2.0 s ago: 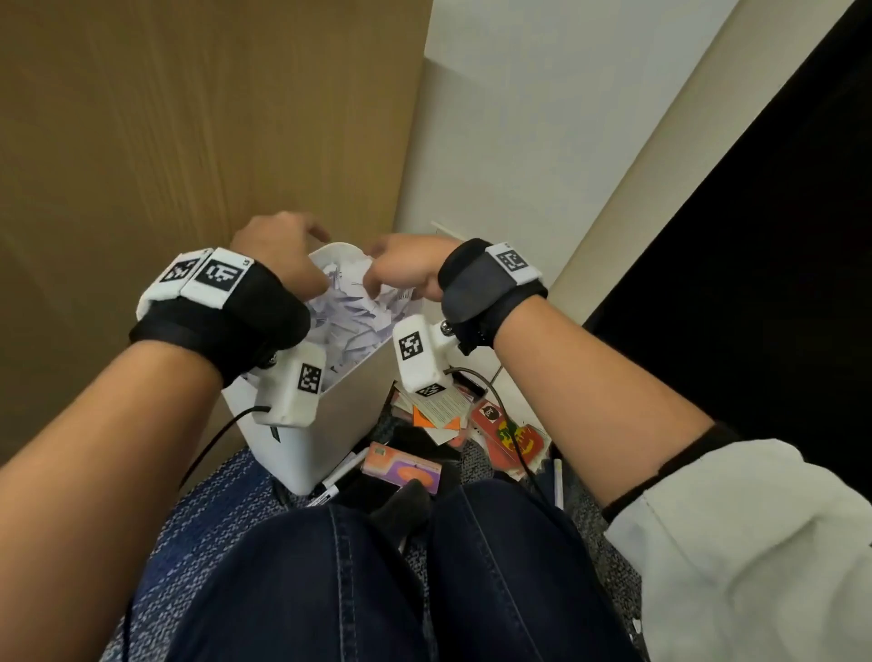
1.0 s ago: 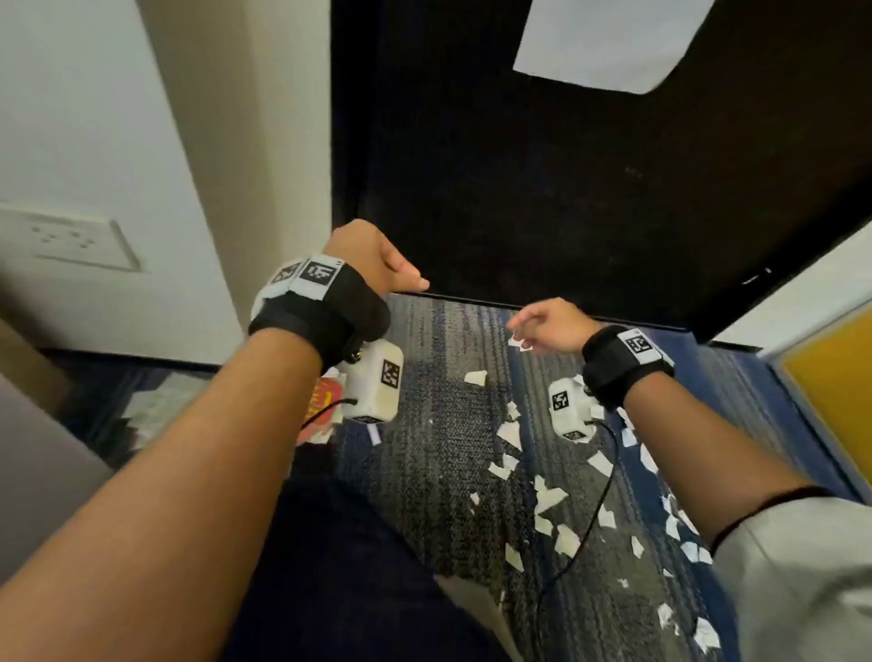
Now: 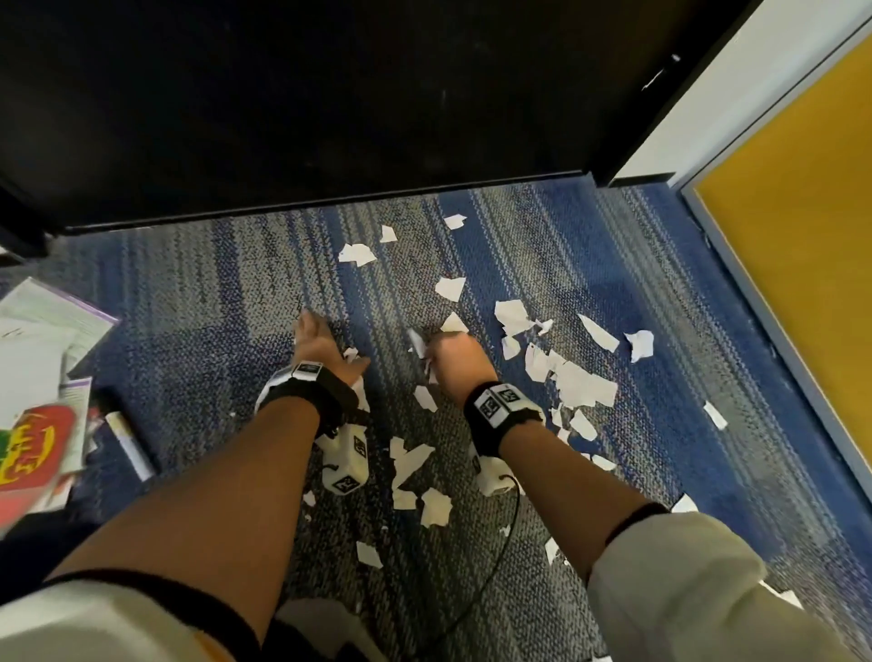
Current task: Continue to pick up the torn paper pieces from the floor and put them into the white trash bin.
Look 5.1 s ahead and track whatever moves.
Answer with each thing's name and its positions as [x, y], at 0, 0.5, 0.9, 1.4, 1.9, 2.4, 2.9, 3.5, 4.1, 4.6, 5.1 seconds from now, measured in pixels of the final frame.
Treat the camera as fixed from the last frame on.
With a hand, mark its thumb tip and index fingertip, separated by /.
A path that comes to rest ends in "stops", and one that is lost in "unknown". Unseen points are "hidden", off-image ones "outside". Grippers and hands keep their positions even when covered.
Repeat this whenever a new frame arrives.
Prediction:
bunch of torn white paper: hidden hidden hidden hidden hidden hidden hidden hidden hidden outside [611, 642]
left hand: [369, 354]/[311, 314] [453, 434]/[442, 351] [467, 439]/[445, 356] [462, 480]/[461, 383] [462, 481]/[461, 396] [440, 466]/[455, 394] [436, 460]/[452, 393] [433, 455]/[451, 394] [429, 452]/[446, 394] stops
right hand: [432, 352]/[433, 351] [594, 357]/[614, 326] [593, 388]/[571, 360] [731, 562]/[768, 582] [671, 502]/[674, 470] [578, 497]/[603, 465] [566, 508]/[568, 507] [573, 572]/[559, 569] [587, 608]/[570, 599] outside [624, 637]/[622, 642]

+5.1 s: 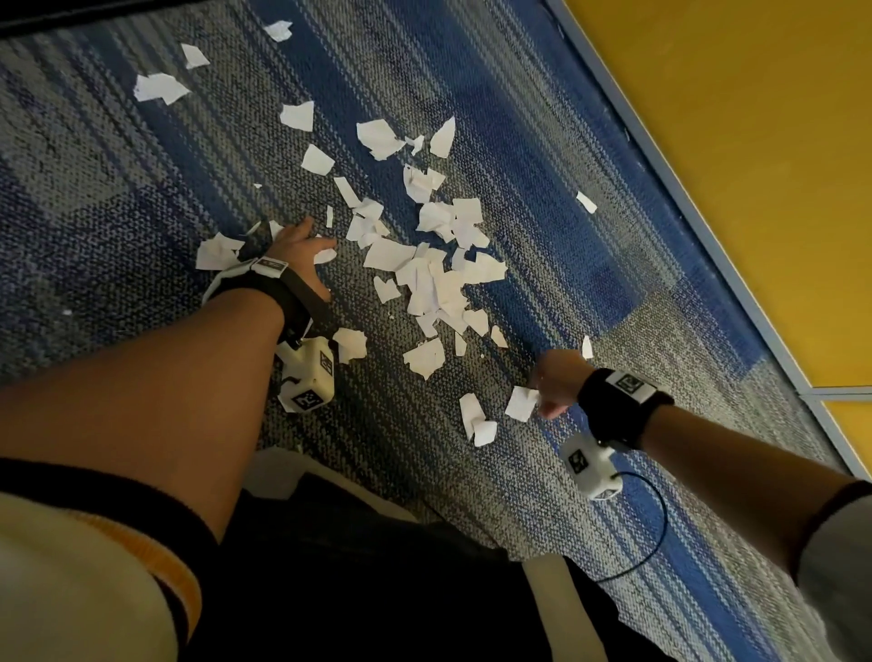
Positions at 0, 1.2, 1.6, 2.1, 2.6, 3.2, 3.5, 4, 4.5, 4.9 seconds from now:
bunch of torn white paper: [529, 401] [478, 412] [567, 340] [594, 346] [593, 229] [596, 200] [557, 227] [511, 380] [494, 360] [519, 223]
bunch of torn white paper: [435, 288] [435, 288] [435, 288] [435, 288] [435, 288] [435, 288] [435, 288] [452, 288] [464, 248] [387, 211]
left hand: [325, 293]/[328, 239] [325, 288]/[326, 238] [326, 288]/[326, 239] [325, 288]/[326, 240] [363, 244]/[358, 213] [338, 244]/[345, 226] [363, 254]/[351, 218] [447, 324]/[478, 253] [450, 259]/[468, 252] [387, 207]/[388, 214]
right hand: [537, 393]/[537, 399] [471, 413]/[467, 396] [563, 342]/[566, 359] [577, 343]/[582, 356] [576, 242]/[581, 243] [581, 198]/[584, 202] [559, 227]/[546, 239] [490, 407]/[506, 396] [486, 354]/[487, 367] [510, 225]/[505, 239]

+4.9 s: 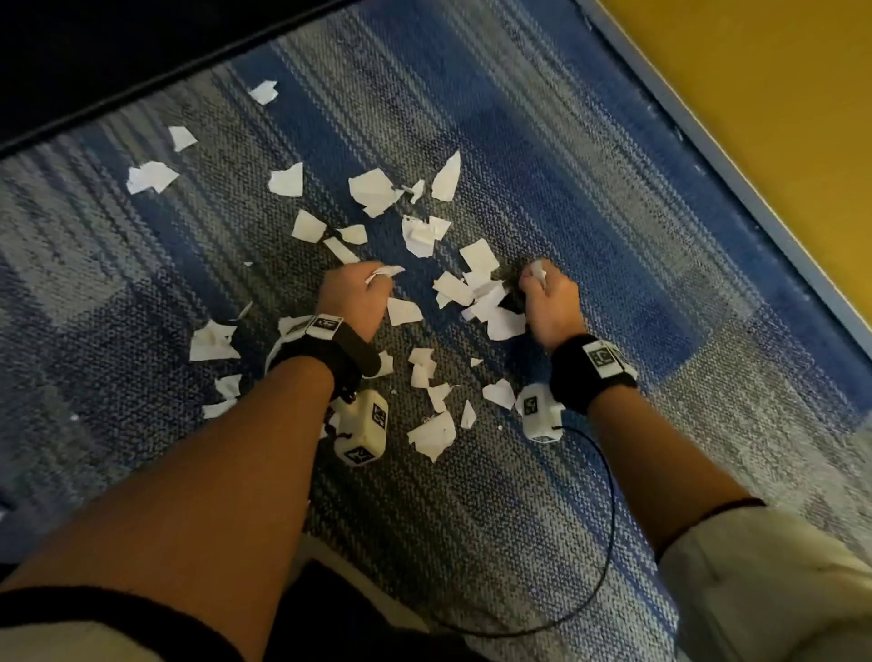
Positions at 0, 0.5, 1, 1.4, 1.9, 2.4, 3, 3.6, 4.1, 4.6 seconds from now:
bunch of torn white paper: [537, 272] [412, 235] [181, 168] hidden hidden hidden hidden hidden hidden hidden
bunch of torn white paper: [383, 274] [299, 259] outside hidden hidden hidden hidden hidden hidden hidden
left hand: [381, 273]/[386, 276] [303, 209]/[320, 273] outside unknown
right hand: [525, 276]/[522, 290] [403, 268]/[415, 251] [138, 138]/[147, 151] unknown

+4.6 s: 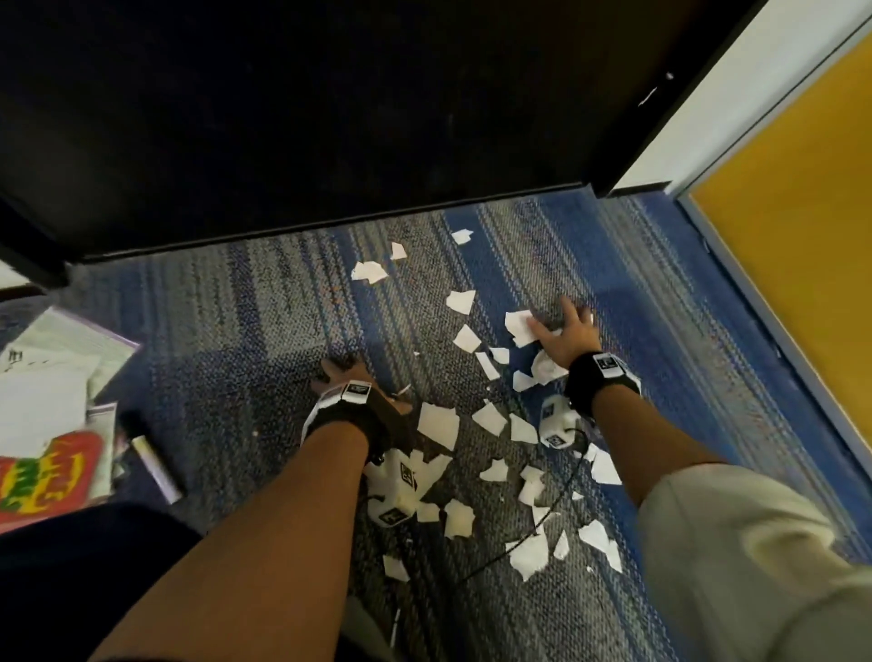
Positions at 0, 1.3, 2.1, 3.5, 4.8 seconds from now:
bunch of torn white paper: [523, 328] [490, 345] [524, 417] [506, 463] [554, 477]
bunch of torn white paper: hidden [377, 395] [433, 414] [432, 457] [457, 445]
left hand: [405, 403]/[353, 356] [393, 392]/[353, 385] [450, 420]/[422, 410] [443, 454]/[440, 447] [442, 447]/[461, 442]
right hand: [526, 321]/[560, 297] [490, 349]/[502, 343] [516, 420]/[535, 425] [501, 474]/[505, 465] [541, 478]/[547, 472]

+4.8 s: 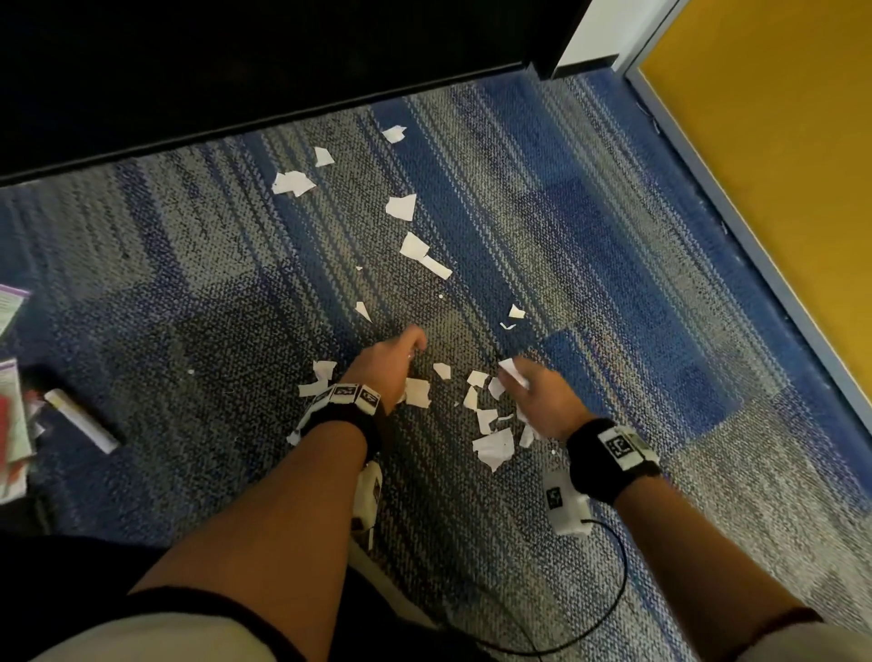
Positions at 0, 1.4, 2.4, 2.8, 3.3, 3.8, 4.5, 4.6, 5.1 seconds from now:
bunch of torn white paper: [514, 373] [513, 417] [577, 424] [552, 432] [552, 433] [563, 341] [534, 310] [541, 313] [537, 307]
bunch of torn white paper: [413, 355] [424, 356] [420, 373] [419, 357] [466, 377] [466, 343] [397, 252] [411, 248] [419, 242]
left hand: [397, 359]/[416, 351] [425, 350]/[440, 342] [445, 392]/[430, 367] [418, 356]/[437, 354] [478, 394]/[471, 369] [472, 338]/[462, 349] [403, 244]/[407, 237] [434, 242]/[407, 234] [422, 235]/[413, 241]
right hand: [501, 375]/[507, 370] [492, 413]/[505, 424] [584, 408]/[579, 404] [538, 424]/[548, 427] [525, 434]/[536, 427] [546, 333]/[532, 330] [523, 304]/[520, 322] [528, 305]/[519, 323] [527, 299]/[520, 309]

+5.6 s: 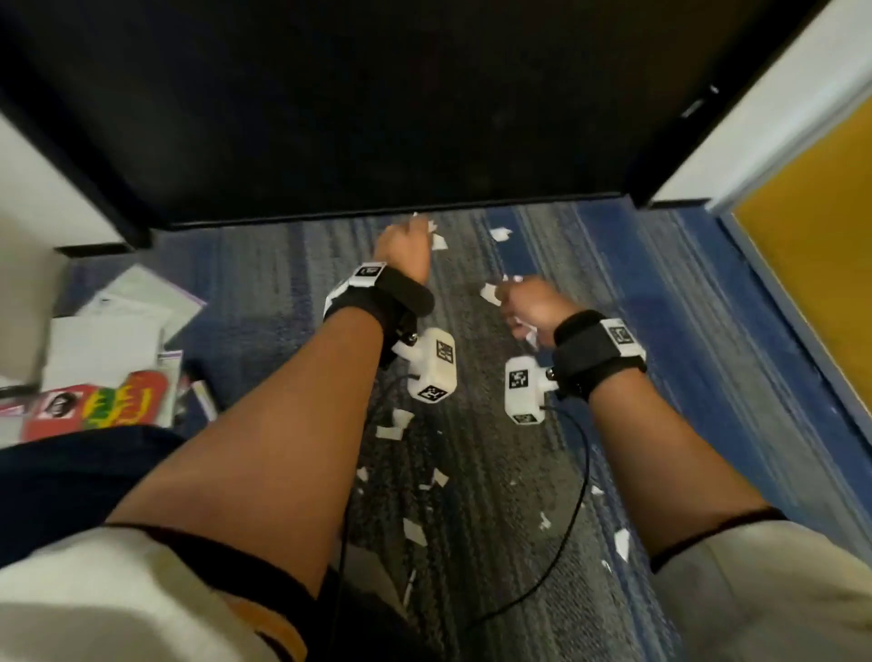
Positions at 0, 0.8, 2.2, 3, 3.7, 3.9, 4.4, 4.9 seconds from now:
wide torn white paper scrap: [416, 260] [416, 260] [416, 260] [416, 260] [416, 260] [418, 257] [427, 232] hidden

